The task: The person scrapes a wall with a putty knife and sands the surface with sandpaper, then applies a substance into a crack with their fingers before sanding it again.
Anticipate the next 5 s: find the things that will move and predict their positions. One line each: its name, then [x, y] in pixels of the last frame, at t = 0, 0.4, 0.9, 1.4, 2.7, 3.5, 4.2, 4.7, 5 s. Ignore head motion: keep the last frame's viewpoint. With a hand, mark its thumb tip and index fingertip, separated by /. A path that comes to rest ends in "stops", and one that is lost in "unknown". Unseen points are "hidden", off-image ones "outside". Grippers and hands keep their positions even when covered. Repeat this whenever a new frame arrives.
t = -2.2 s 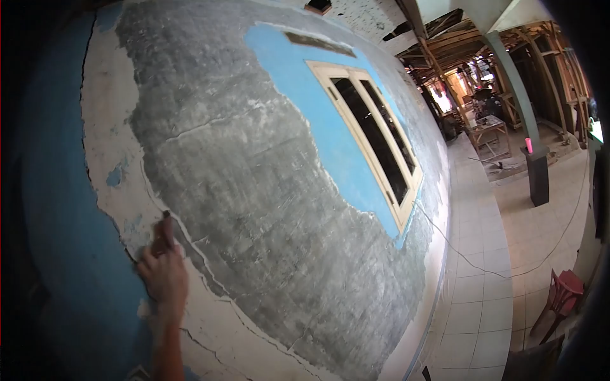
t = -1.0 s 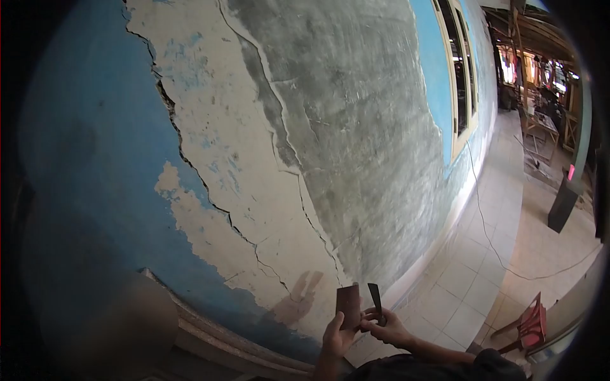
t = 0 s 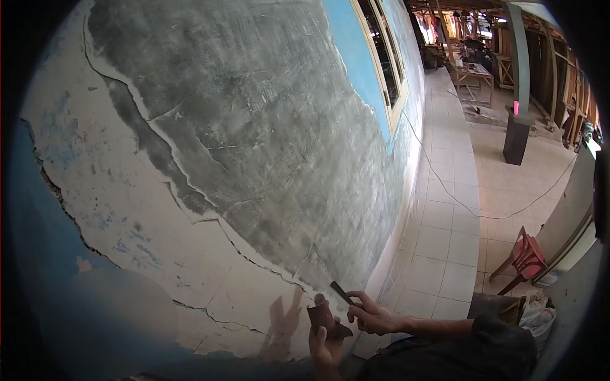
putty knife with wooden handle: [351, 302] [345, 320] [317, 320] [307, 320] [296, 353] [265, 359] [270, 357] [274, 354] [279, 354]
curled red-brown sandpaper sheet: [322, 319] [333, 314] [329, 312] [316, 312] [285, 335] [257, 353] [258, 350] stops
small sandpaper piece with pale backing: [342, 331] [349, 333] [343, 338] [345, 334] [337, 263] [264, 244] [272, 250] [293, 266] [298, 266]
left hand: [322, 329]/[321, 310] [329, 322]/[334, 307] [322, 322]/[329, 307] [311, 322]/[317, 309] [294, 344]/[280, 328] [268, 360]/[258, 355] [270, 359]/[249, 340] [270, 356]/[247, 336] [271, 352]/[265, 342]
right hand: [352, 307]/[346, 300] [345, 325]/[340, 317] [337, 336]/[338, 306] [346, 323]/[341, 322] [342, 267]/[343, 251] [265, 247]/[266, 240] [262, 260]/[280, 229] [283, 275]/[301, 246] [290, 270]/[314, 241]

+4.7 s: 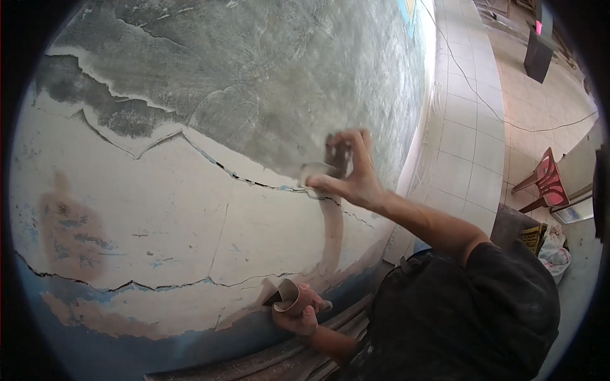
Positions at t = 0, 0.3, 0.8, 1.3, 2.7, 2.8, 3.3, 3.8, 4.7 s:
putty knife with wooden handle: [313, 303] [319, 302] [324, 302] [322, 301] [309, 313] [308, 316] [309, 315] [313, 311] [307, 318]
curled red-brown sandpaper sheet: [294, 298] [294, 298] [294, 298] [288, 301] [272, 318] [268, 321] [270, 318] [273, 313] [266, 317]
small sandpaper piece with pale backing: [322, 176] [328, 176] [348, 198] [351, 197] [344, 192] [337, 182] [346, 194] [343, 193] [360, 211]
left hand: [308, 307]/[275, 285] [309, 305]/[299, 287] [311, 304]/[275, 283] [308, 304]/[266, 287] [291, 313]/[244, 307] [288, 316]/[243, 309] [287, 313]/[243, 305] [290, 310]/[249, 302] [280, 316]/[251, 302]
right hand: [310, 193]/[329, 146] [318, 183]/[345, 137] [338, 204]/[367, 166] [337, 201]/[372, 157] [331, 201]/[364, 153] [321, 195]/[358, 140] [332, 202]/[365, 155] [331, 201]/[362, 154] [352, 213]/[371, 186]

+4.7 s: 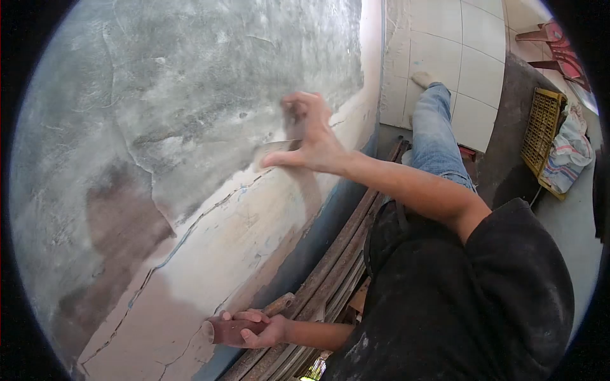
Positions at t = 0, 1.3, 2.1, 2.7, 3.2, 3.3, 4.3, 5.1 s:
small sandpaper piece with pale backing: [279, 153] [323, 140] [317, 136] [311, 134] [314, 134] [313, 133] [317, 131] [311, 134]
right hand: [266, 167]/[286, 98] [327, 131]/[331, 132] [319, 142]/[315, 120] [316, 146]/[313, 125] [318, 150]/[320, 119] [319, 155]/[322, 121] [323, 130]/[321, 116] [313, 149]/[323, 105]

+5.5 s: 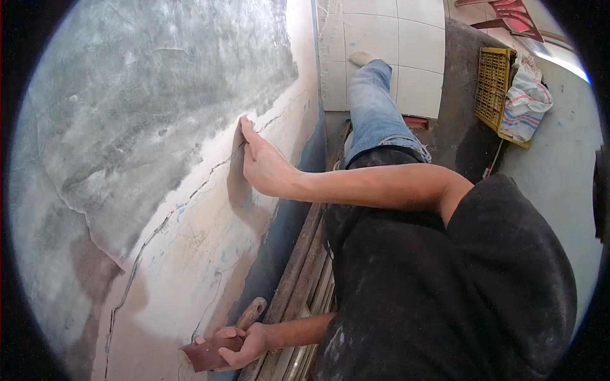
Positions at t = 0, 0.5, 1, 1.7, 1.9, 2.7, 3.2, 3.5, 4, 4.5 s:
small sandpaper piece with pale backing: [243, 133] [254, 120] [257, 121] [247, 131] [251, 124] [257, 120] [248, 126] [247, 126] [250, 129] [253, 126]
right hand: [250, 144]/[251, 118] [257, 135]/[260, 107] [259, 129]/[256, 115] [255, 143]/[253, 121] [254, 136]/[253, 111] [259, 131]/[260, 108] [257, 140]/[254, 112] [257, 138]/[254, 111] [265, 135]/[258, 111] [262, 141]/[257, 113]

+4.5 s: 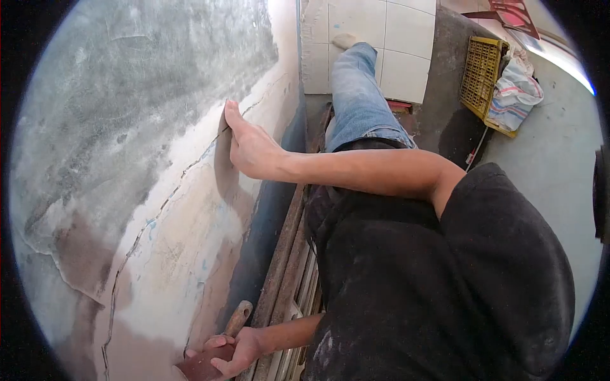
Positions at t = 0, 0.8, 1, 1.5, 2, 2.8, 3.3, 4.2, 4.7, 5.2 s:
small sandpaper piece with pale backing: [228, 117] [218, 129] [212, 137] [222, 109] [208, 126] [208, 123] [201, 143] [207, 128] [224, 108] [216, 129]
left hand: [206, 360]/[182, 350] [209, 363]/[184, 353] [207, 364]/[182, 354] [209, 365]/[186, 355] [207, 365]/[185, 354] [208, 368]/[183, 355] [209, 367]/[189, 356] [204, 371]/[181, 357] [212, 369]/[189, 363] [206, 369]/[188, 358]
right hand: [239, 134]/[232, 102] [213, 144]/[229, 111] [200, 145]/[225, 115] [204, 115]/[229, 100] [196, 126]/[222, 108] [189, 140]/[218, 110] [185, 148]/[215, 113] [195, 115]/[226, 107] [209, 109]/[234, 106] [208, 136]/[229, 114]

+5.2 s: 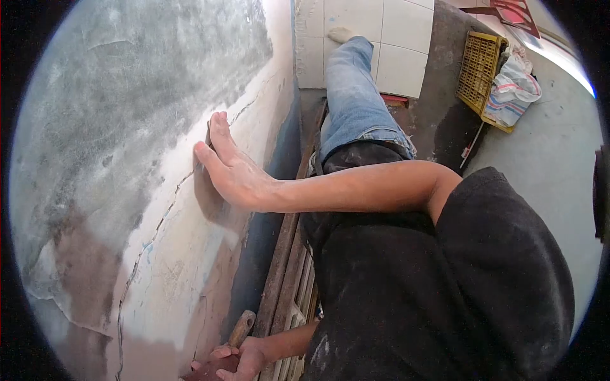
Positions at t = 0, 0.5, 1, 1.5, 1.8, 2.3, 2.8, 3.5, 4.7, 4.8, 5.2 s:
putty knife with wooden handle: [238, 333] [237, 336] [237, 363] [231, 354] [231, 352] [229, 351] [229, 350] [227, 353] [227, 347] stops
curled red-brown sandpaper sheet: [210, 371] [207, 374] outside outside stops
small sandpaper piece with pale backing: [210, 136] [248, 132] [245, 107] [220, 121] [222, 116] [214, 121] [217, 128] [216, 127] [223, 112] [218, 130] [222, 110]
left hand: [216, 380]/[196, 370] [214, 369]/[193, 370] outside outside outside outside outside outside outside stops
right hand: [202, 146]/[223, 118] [248, 123]/[244, 108] [242, 119]/[237, 115] [227, 139]/[227, 115] [229, 132]/[223, 119] [219, 138]/[222, 127] [222, 147]/[231, 119] [224, 146]/[229, 108] [225, 142]/[233, 106] [224, 143]/[232, 107] [224, 139]/[233, 99]

